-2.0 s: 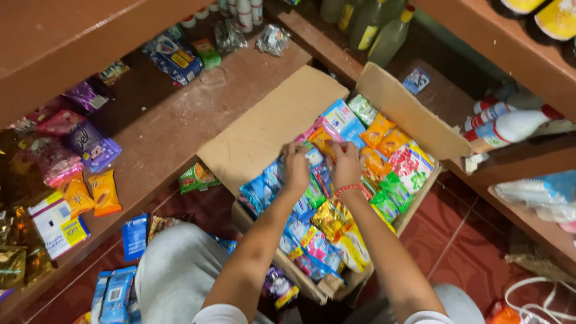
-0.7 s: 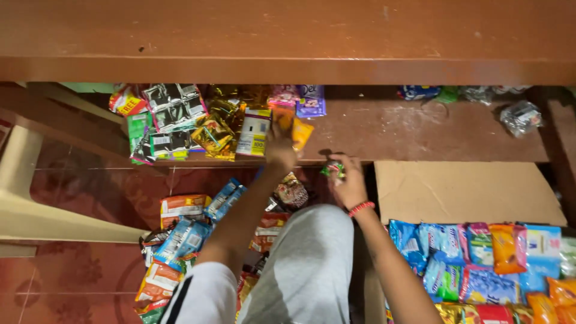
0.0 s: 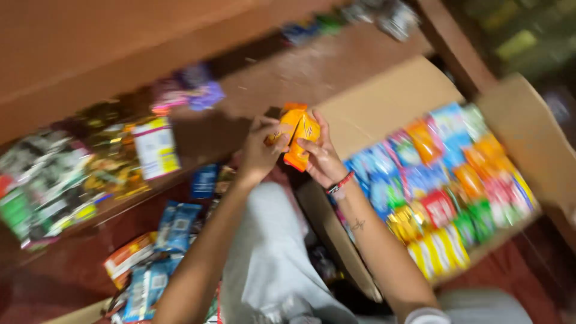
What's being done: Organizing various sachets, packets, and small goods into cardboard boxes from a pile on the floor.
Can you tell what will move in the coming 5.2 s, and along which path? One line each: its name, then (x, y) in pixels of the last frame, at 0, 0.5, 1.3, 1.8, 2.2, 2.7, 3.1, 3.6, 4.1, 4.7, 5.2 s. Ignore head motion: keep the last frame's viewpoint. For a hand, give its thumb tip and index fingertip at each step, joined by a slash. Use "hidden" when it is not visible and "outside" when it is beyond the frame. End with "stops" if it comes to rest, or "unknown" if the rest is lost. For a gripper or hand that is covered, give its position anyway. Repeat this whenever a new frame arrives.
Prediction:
orange sachet bunch: (295, 135) (382, 145) (382, 150) (376, 156) (376, 156) (376, 156) (376, 156) (376, 156) (376, 156) hidden hidden
filled cardboard box marked Handle With Care: (432, 193) (432, 193) (432, 193) (432, 193) (432, 193) (420, 193) (418, 194) (428, 200) (450, 212) (439, 199) (422, 201)
left hand: (287, 137)/(288, 127) (385, 161)/(384, 143) (373, 188)/(397, 175) (378, 197)/(399, 181) (366, 188)/(371, 180) (277, 120)/(295, 121) (308, 144)/(303, 135) (336, 189)/(343, 170) (365, 208)/(401, 178) (372, 231)/(401, 197) (453, 185)/(456, 155)
right hand: (301, 141)/(314, 110) (394, 159)/(400, 135) (432, 205)/(431, 194) (430, 210)/(431, 197) (426, 209)/(427, 198) (492, 231)/(514, 223) (475, 228)/(512, 226) (487, 233)/(523, 234) (562, 196)/outside (565, 180)/outside (543, 180)/(572, 164)

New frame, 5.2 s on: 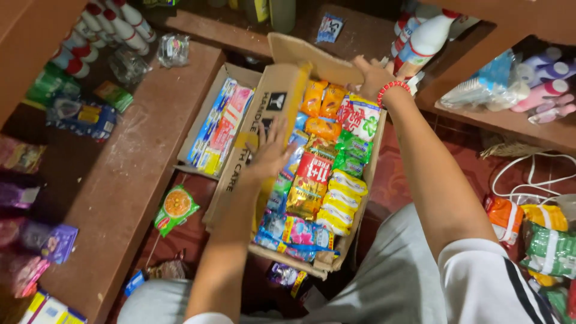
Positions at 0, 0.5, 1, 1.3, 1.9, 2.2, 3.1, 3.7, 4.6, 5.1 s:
filled cardboard box marked Handle With Care: (297, 167) (292, 156) (293, 155) (292, 139) (294, 144) (296, 142) (288, 139) (289, 141) (285, 159) (287, 151)
left hand: (295, 143)/(282, 118) (294, 151)/(290, 123) (292, 150)/(290, 125) (289, 151)/(286, 124) (290, 152)/(287, 122) (289, 150)/(283, 121) (287, 152)/(282, 122) (286, 154)/(284, 127) (199, 217)/(190, 223) (177, 163)/(186, 153)
right hand: (348, 88)/(354, 61) (345, 103)/(329, 82) (337, 126)/(314, 103) (334, 110)/(324, 83) (363, 179)/(347, 183) (399, 180)/(384, 194) (374, 67)/(379, 52) (306, 103)/(315, 95) (298, 107)/(313, 93) (299, 105)/(315, 92)

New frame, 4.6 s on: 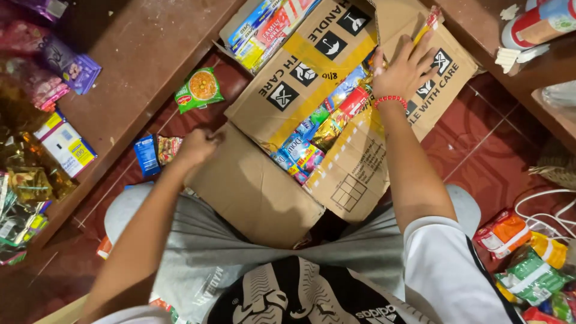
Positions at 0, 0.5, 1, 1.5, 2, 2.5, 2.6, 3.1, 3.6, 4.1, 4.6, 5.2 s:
filled cardboard box marked Handle With Care: (337, 112) (347, 109) (358, 110) (394, 83) (418, 61) (481, 89) (480, 104) (373, 138) stops
left hand: (224, 139)/(212, 140) (216, 79)/(229, 69) (283, 242)/(326, 210) (391, 170)/(425, 139) (420, 121)/(452, 100) (438, 157)/(472, 142) (437, 185)/(459, 172) outside outside outside outside outside
right hand: (379, 50)/(407, 37) (383, 48)/(410, 38) (411, 100)/(433, 81) (423, 132)/(447, 115) (434, 126)/(467, 108) (466, 217)/(481, 206) (447, 268)/(454, 259) outside outside outside outside outside

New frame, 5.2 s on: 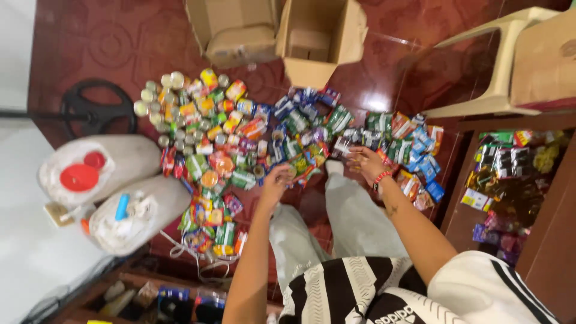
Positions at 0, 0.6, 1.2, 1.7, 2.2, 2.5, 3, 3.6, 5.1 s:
deep empty cardboard box with folded-back flaps: (546, 61) (389, 189) (398, 191) (353, 159) (225, 125) (251, 140) (294, 135) (346, 102) (381, 43)
left hand: (284, 180)/(287, 169) (287, 244)/(295, 242) (306, 234)/(309, 225) (286, 167)/(274, 163) (207, 192)/(200, 191) (207, 193)/(202, 195) (246, 160)/(239, 147) (302, 108)/(300, 84) (344, 47)/(342, 42)
right hand: (353, 156)/(350, 152) (385, 218)/(399, 210) (380, 229)/(382, 227) (372, 199)/(367, 191) (284, 131)/(271, 119) (289, 128)/(288, 111) (321, 134)/(326, 123) (372, 120)/(377, 115) (384, 136)/(385, 132)

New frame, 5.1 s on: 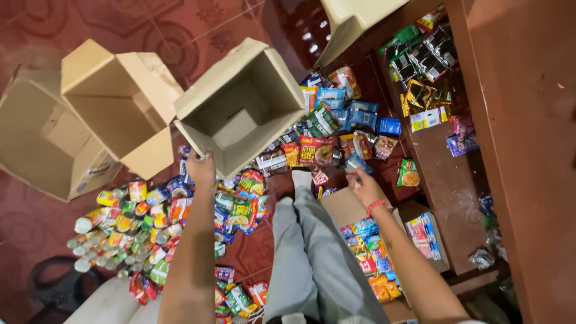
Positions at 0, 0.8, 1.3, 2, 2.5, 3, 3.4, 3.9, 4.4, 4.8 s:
deep empty cardboard box with folded-back flaps: (241, 110) (253, 43) (251, 42) (251, 42) (251, 42) (263, 46) (280, 79) (254, 72) stops
green and red Xtra Big noodle packet: (246, 203) (246, 203) (278, 52) (293, 102) (302, 119) (309, 110) (307, 106) (276, 97) (267, 85) (261, 79)
green and red Xtra Big noodle packet: (258, 118) (258, 118) (258, 118) (262, 123) (281, 132) (298, 128) (293, 122) (261, 116) (238, 113) (236, 107)
left hand: (209, 148)/(205, 143) (216, 81)/(200, 62) (245, 124)/(243, 120) (261, 138)/(254, 132) (273, 155)/(280, 143) (258, 92)/(263, 68) (269, 120)/(270, 118) (260, 104)/(259, 102) (237, 115)/(221, 105) (238, 113)/(214, 101)
right hand: (350, 180)/(346, 172) (327, 144)/(326, 139) (311, 97)/(321, 81) (309, 131)/(319, 134) (338, 145)/(331, 143) (337, 138)/(329, 133) (332, 135)/(326, 126) (302, 119)/(296, 113) (305, 109)/(305, 105) (294, 107)/(299, 94)

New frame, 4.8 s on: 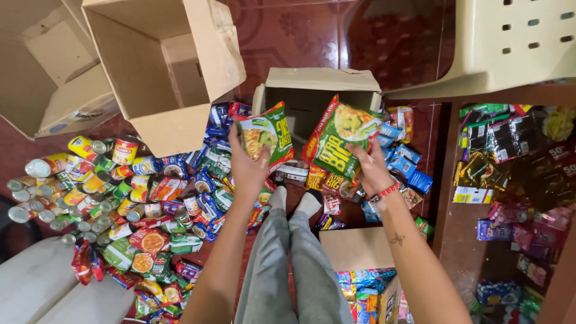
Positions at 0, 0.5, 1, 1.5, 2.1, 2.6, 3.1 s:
green and red Xtra Big noodle packet: (342, 140) (337, 175) (312, 199) (284, 173) (286, 191) (272, 174) (267, 177)
green and red Xtra Big noodle packet: (265, 137) (281, 173) (281, 189) (249, 172) (295, 167) (266, 143) (248, 153)
left hand: (266, 146)/(235, 123) (280, 171)/(262, 145) (304, 201)/(279, 172) (275, 173)/(258, 152) (263, 199)/(258, 182) (256, 187)/(251, 176) (257, 194)/(256, 186)
right hand: (350, 148)/(358, 129) (353, 170)/(344, 165) (322, 202)/(322, 186) (288, 168)/(299, 131) (335, 137)/(333, 146) (310, 121)/(297, 108) (290, 102)/(280, 97)

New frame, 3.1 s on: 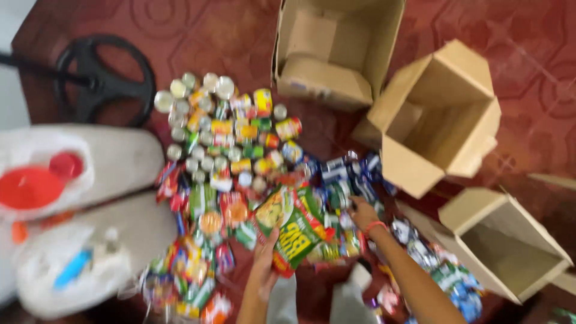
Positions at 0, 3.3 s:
wide worn empty cardboard box: (335, 50) outside
right hand: (346, 207)/(346, 194) outside

